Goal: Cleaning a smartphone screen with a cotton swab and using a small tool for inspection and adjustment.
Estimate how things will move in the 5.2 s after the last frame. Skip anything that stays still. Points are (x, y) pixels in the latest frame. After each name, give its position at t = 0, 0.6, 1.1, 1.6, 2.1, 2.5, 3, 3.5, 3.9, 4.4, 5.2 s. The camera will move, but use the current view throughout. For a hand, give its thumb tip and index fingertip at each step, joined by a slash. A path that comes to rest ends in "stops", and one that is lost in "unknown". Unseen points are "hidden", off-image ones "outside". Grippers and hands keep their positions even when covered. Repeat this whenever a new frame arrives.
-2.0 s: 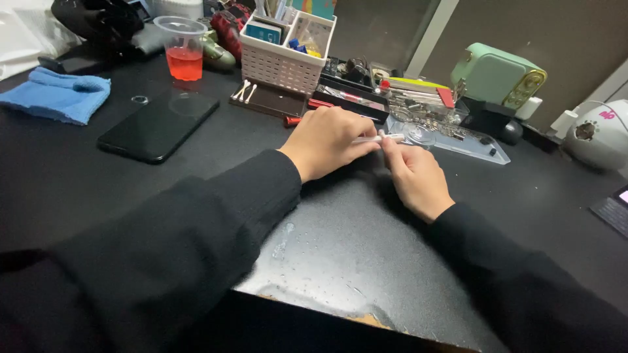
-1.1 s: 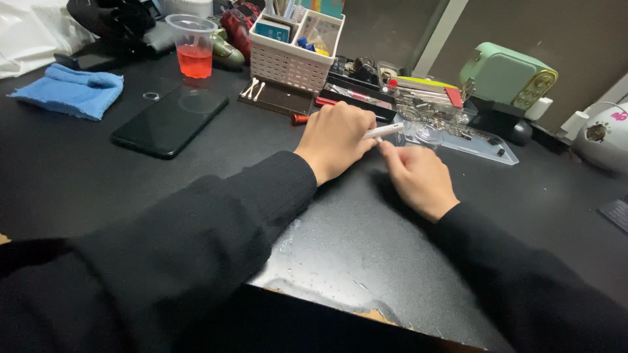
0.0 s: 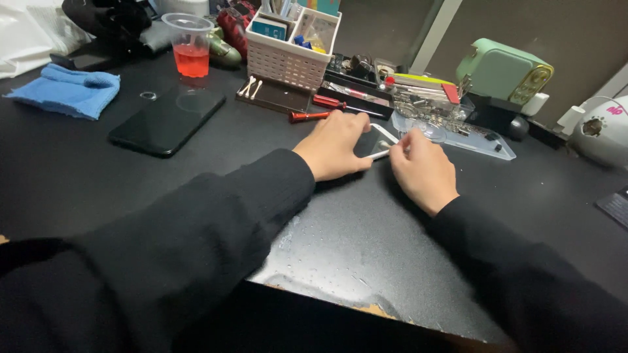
white smartphone: (367, 143) (358, 140) (357, 139) (355, 139) (355, 136) (350, 137) (352, 140) (352, 139) (357, 131) (358, 128) (369, 131)
cotton swab: (394, 149) (373, 157) (374, 153) (384, 152) (381, 150) (379, 148) (392, 149) (392, 146) (406, 145) (402, 138) (393, 125)
left hand: (375, 162)/(365, 133) (372, 172)/(357, 120) (373, 169)/(357, 120) (362, 163)/(352, 117) (370, 166)/(351, 113) (364, 161)/(348, 113) (365, 166)/(350, 112) (365, 165)/(351, 113) (358, 165)/(361, 95) (356, 163)/(364, 100) (363, 134)/(362, 122)
right hand: (397, 150)/(399, 156) (369, 156)/(373, 156) (377, 158)/(373, 154) (382, 159)/(384, 156) (382, 157)/(382, 152) (386, 155)/(380, 148) (398, 155)/(392, 150) (399, 154)/(390, 150) (403, 149)/(400, 145) (401, 144)/(394, 140) (399, 131)/(388, 122)

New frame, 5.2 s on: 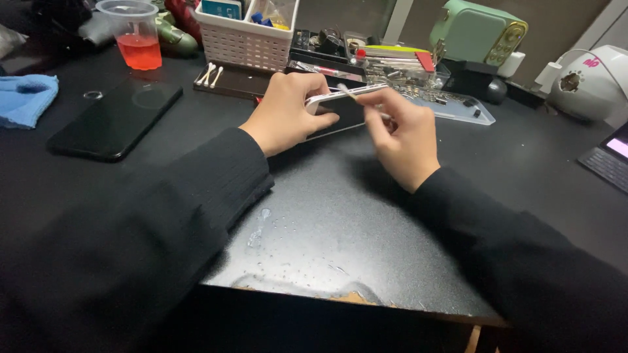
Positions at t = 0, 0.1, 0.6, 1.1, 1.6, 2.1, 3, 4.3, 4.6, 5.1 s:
white smartphone: (339, 111) (340, 110) (339, 111) (341, 111) (341, 111) (339, 114) (324, 111) stops
cotton swab: (361, 102) (371, 99) (383, 129) (455, 190) (435, 181) (376, 77) (340, 77) (349, 84) (348, 85) (355, 78)
left hand: (332, 115)/(329, 102) (333, 115)/(331, 104) (334, 121)/(333, 111) (338, 117)/(325, 109) (337, 118)/(323, 112) (349, 125)/(335, 119) (345, 116)/(336, 109) (346, 116)/(333, 112) (344, 117)/(335, 111) (349, 117)/(329, 116)
right hand: (369, 108)/(357, 99) (377, 104)/(364, 95) (386, 87)/(367, 92) (406, 164)/(398, 161) (444, 185)/(447, 186) (361, 90)/(368, 85) (331, 92)/(337, 87) (334, 94)/(341, 95) (330, 93)/(341, 99) (330, 94)/(351, 59)

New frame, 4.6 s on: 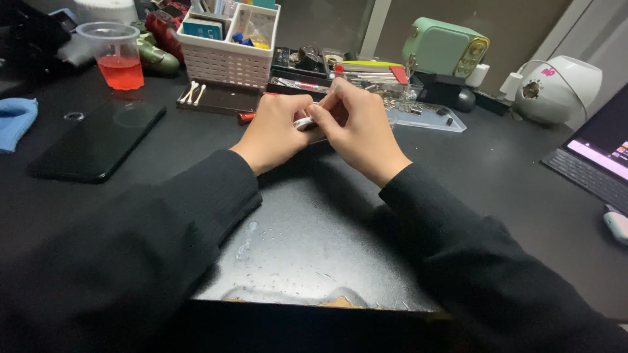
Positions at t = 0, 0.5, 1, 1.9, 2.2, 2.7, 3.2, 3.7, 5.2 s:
white smartphone: (306, 124) (308, 125) (308, 124) (321, 130) (317, 127) (323, 125) (323, 124) (315, 117) (265, 48)
cotton swab: (327, 100) (333, 94) (328, 97) (323, 100) (322, 102) (329, 106) (335, 101) (327, 109) (329, 120)
left hand: (325, 130)/(317, 124) (330, 129)/(311, 129) (328, 131)/(303, 128) (334, 137)/(315, 133) (337, 130)/(305, 130) (331, 135)/(313, 134) (336, 132)/(320, 127) (321, 118)/(310, 116) (281, 84)/(281, 89)
right hand: (311, 107)/(322, 113) (311, 109)/(328, 76) (312, 109)/(336, 75) (318, 95)/(343, 54) (313, 96)/(329, 100) (332, 89)/(347, 99) (335, 89)/(340, 97) (325, 109)/(325, 106) (337, 119)/(331, 130)

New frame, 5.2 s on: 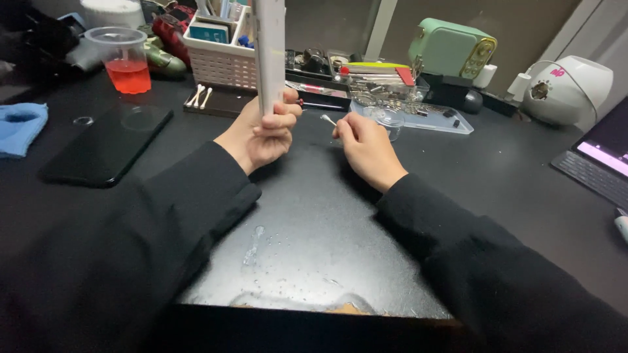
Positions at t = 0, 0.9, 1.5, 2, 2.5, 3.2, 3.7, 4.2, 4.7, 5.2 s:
white smartphone: (271, 54) (462, 66) (492, 128) (489, 133) (496, 142) stops
cotton swab: (335, 125) (429, 151) stops
black smartphone: (107, 144) (107, 144) (107, 144) (107, 144) (62, 159) (187, 145) (298, 126) (305, 122) (319, 113) (324, 96)
left hand: (287, 89)/(286, 93) (300, 76)/(323, 104) (202, 52)/(209, 58) (215, 66)/(228, 73) (169, 125)/(114, 76) (210, 95)/(152, 79) (288, 81)/(313, 99) (296, 80)/(312, 94) (297, 61)/(305, 73) (333, 85)/(281, 47)
right hand: (342, 123)/(336, 134) (406, 72)/(470, 46) (481, 141)/(502, 135) (471, 138)/(502, 148) (388, 101)/(386, 87) (405, 100)/(403, 93) (389, 95)/(387, 90) (319, 142)/(309, 117) (346, 138)/(330, 115) (357, 134)/(340, 114)

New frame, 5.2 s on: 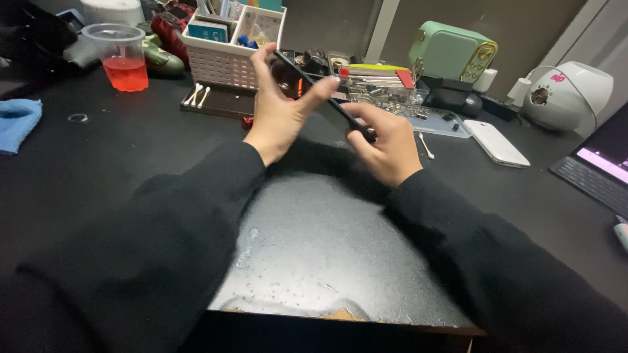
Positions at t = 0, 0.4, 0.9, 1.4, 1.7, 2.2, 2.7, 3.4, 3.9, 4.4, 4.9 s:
black smartphone: (322, 94) (321, 94) (332, 94) (339, 111) (345, 125) (364, 109) (317, 81) (331, 100) (340, 101) (353, 92) (358, 89)
left hand: (332, 85)/(281, 45) (356, 122)/(304, 35) (355, 128)/(328, 50) (337, 135)/(349, 74) (343, 134)/(358, 84) (358, 128)/(387, 120) (343, 76)/(281, 29) (294, 59)/(343, 90) (355, 89)/(372, 94) (354, 93)/(334, 71) (355, 96)/(357, 72)
right hand: (356, 134)/(339, 114) (350, 122)/(334, 112) (355, 120)/(342, 109) (352, 124)/(341, 118) (352, 120)/(346, 121) (380, 105)/(373, 74) (379, 104)/(363, 94) (345, 124)/(342, 103) (362, 110)/(357, 100) (351, 117)/(354, 94) (358, 113)/(361, 97)

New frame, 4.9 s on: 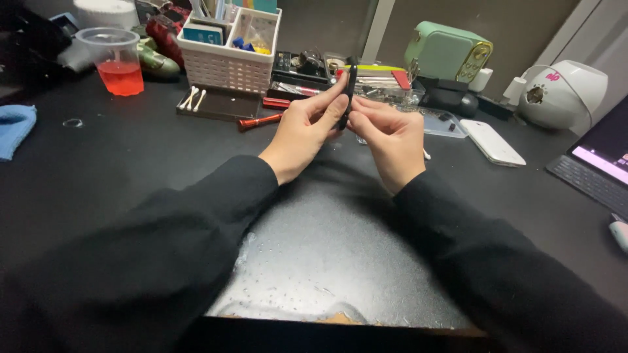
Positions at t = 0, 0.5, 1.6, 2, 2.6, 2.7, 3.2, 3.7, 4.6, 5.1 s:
black smartphone: (348, 93) (349, 92) (353, 104) (340, 115) (340, 99) (344, 97) (357, 102) (356, 106) (341, 104) (346, 113)
left hand: (348, 99)/(349, 74) (347, 100)/(347, 78) (346, 112)/(352, 90) (344, 97)/(339, 86) (349, 118)/(338, 65) (352, 125)/(341, 66) (362, 153)/(366, 75) (364, 145)/(361, 73) (359, 135)/(322, 56) (360, 123)/(338, 87)
right hand: (351, 115)/(354, 100) (349, 117)/(352, 102) (356, 110)/(354, 95) (350, 109)/(344, 103) (350, 121)/(344, 95) (353, 120)/(349, 95) (374, 91)/(363, 87) (375, 97)/(363, 92) (366, 102)/(354, 96) (368, 93)/(359, 100)

